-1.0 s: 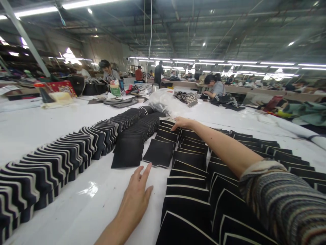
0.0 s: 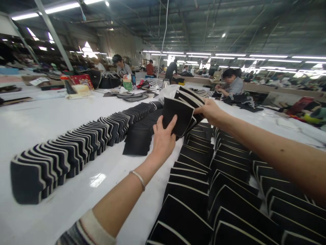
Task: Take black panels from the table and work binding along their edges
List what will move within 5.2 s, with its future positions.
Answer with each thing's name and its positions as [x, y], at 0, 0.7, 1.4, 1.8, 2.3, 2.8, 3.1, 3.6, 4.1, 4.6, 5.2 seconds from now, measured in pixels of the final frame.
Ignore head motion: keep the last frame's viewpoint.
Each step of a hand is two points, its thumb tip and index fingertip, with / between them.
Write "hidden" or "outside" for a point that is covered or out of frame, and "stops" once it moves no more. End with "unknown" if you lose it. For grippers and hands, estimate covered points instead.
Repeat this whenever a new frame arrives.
stack of black panels: [190, 109] [131, 240] outside [116, 242] outside stops
black panel with cream edge: [177, 117] outside outside outside outside outside outside outside outside hidden hidden
left hand: [171, 134]/[176, 117] outside outside outside outside outside outside outside outside outside outside

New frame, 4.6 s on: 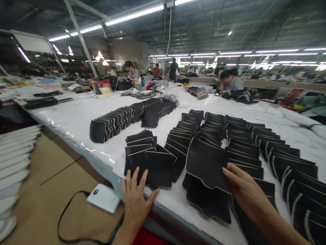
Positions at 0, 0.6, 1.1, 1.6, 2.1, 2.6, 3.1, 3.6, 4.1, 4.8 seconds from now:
black panel with cream edge: [208, 165] [210, 166] [211, 167] [212, 169] [212, 169] [214, 170] [212, 175] outside outside outside
black panel with cream edge: [157, 170] [168, 188] stops
left hand: [155, 186]/[146, 170] [165, 195]/[156, 172] [164, 204]/[151, 175] [163, 207]/[150, 176] [163, 196]/[153, 174] [161, 193]/[151, 171] [147, 192]/[139, 175] [152, 221]/[156, 238] outside outside
right hand: [219, 168]/[223, 169] [224, 170]/[227, 173] [224, 172]/[226, 174] [225, 174]/[226, 174] [226, 176]/[225, 175] [228, 177]/[227, 174] [227, 179]/[227, 176] outside outside outside

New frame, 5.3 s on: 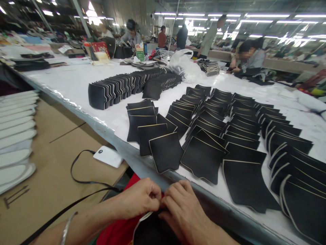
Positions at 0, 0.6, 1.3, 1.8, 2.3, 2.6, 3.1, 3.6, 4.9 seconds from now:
black panel with cream edge: [152, 230] [150, 233] [150, 234] [157, 230] [159, 230] [161, 231] [166, 228] [168, 227] [152, 167]
left hand: [153, 207]/[155, 211] [153, 209]/[153, 212] [152, 200]/[149, 208] [150, 210]/[151, 221] [155, 211]/[156, 221] [161, 208]/[157, 221] [161, 208]/[159, 217] [169, 207]/[165, 218] unknown
right hand: [159, 210]/[163, 210] [156, 215]/[161, 213] [157, 240]/[165, 238] [164, 213]/[167, 216] [166, 210]/[168, 213] [166, 211]/[169, 215] [174, 213]/[172, 214] [177, 212]/[177, 217] [170, 149]/[169, 145]

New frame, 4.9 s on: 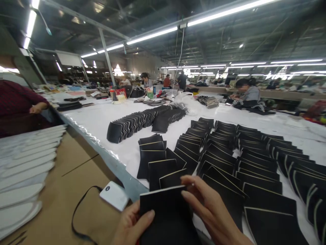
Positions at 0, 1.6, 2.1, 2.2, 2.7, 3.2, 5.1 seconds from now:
black panel with cream edge: [166, 216] [158, 125] [157, 124] [156, 123] [158, 125] stops
black panel with cream edge: [173, 179] hidden hidden hidden [173, 187] [179, 197] outside
black panel with cream edge: [160, 171] [160, 171] [160, 171] [160, 171] [160, 171] [160, 171] [177, 192]
right hand: [183, 195]/[181, 189] [163, 127]/[165, 126] [155, 131]/[166, 119] [155, 130]/[165, 119] [163, 129]/[162, 129] [190, 186]/[187, 185] outside

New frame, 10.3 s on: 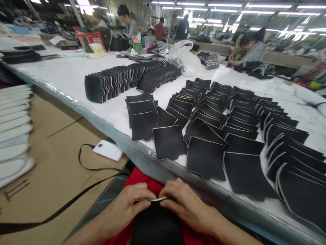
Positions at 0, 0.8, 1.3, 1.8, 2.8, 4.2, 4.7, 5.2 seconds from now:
black panel with cream edge: [157, 223] [159, 222] [151, 194] [143, 168] [141, 73] [145, 82] stops
black panel with cream edge: [169, 142] [169, 142] [169, 142] [169, 142] [169, 142] [165, 127] [160, 171] [149, 202]
left hand: [151, 202]/[155, 210] [163, 201]/[162, 207] unknown
right hand: [162, 203]/[160, 203] [168, 200]/[171, 205] unknown

